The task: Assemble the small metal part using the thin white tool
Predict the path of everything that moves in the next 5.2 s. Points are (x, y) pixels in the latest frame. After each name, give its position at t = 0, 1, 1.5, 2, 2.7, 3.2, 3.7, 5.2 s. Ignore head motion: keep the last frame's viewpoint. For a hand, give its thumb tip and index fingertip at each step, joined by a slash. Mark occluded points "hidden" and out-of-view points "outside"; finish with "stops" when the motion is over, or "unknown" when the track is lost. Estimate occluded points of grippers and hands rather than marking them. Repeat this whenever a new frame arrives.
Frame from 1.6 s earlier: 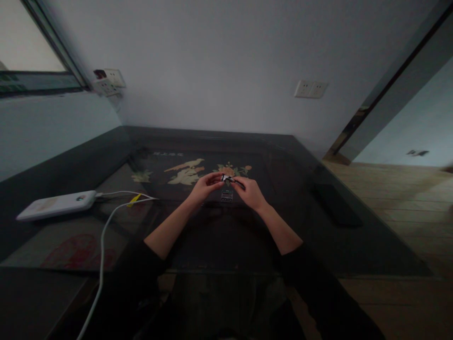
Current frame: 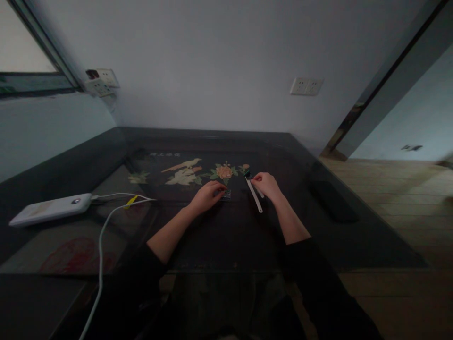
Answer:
thin white tool: (254, 195) (245, 198) (247, 206) stops
short razor with black head and silver handle: (255, 186) (239, 186) (259, 189) (257, 193) (257, 194) (257, 189) stops
left hand: (223, 193)/(228, 191) (223, 194)/(227, 192) (222, 194)/(227, 192) (222, 194)/(227, 193) (221, 192)/(225, 189) (221, 193)/(225, 188) (227, 200)/(227, 191) (227, 204)/(227, 193)
right hand: (251, 181)/(252, 182) (240, 189)/(240, 190) (256, 184)/(257, 185) (255, 187)/(257, 184) (252, 183)/(253, 183) (230, 192)/(228, 188) (231, 194)/(228, 191) (229, 194)/(229, 192)

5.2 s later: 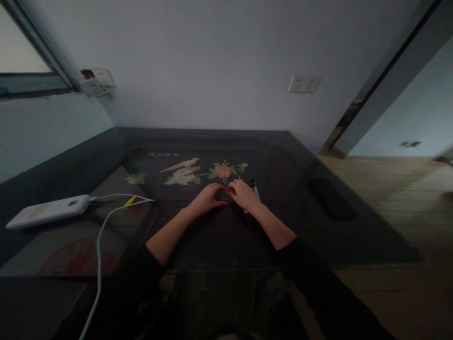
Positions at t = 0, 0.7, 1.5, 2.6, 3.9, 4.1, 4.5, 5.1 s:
left hand: (226, 203)/(226, 192) (227, 202)/(228, 190) (224, 192)/(225, 189) (220, 190)/(222, 188) (222, 195)/(225, 193) stops

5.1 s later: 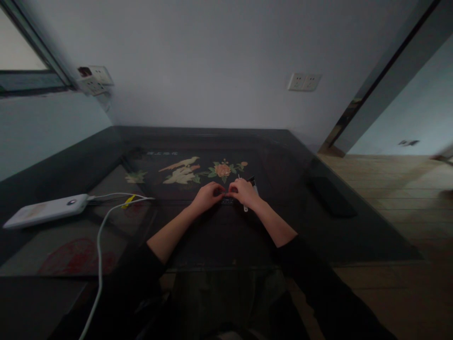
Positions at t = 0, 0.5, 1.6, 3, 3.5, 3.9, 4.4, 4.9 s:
small clear plastic case: (227, 198) (227, 199) (227, 194) (269, 187) stops
right hand: (224, 193)/(230, 194) (227, 194)/(230, 194) (221, 201)/(225, 191) (268, 194)/(266, 183) (268, 193)/(266, 184) (269, 190)/(268, 182) (268, 194)/(266, 183) (269, 190)/(268, 181)

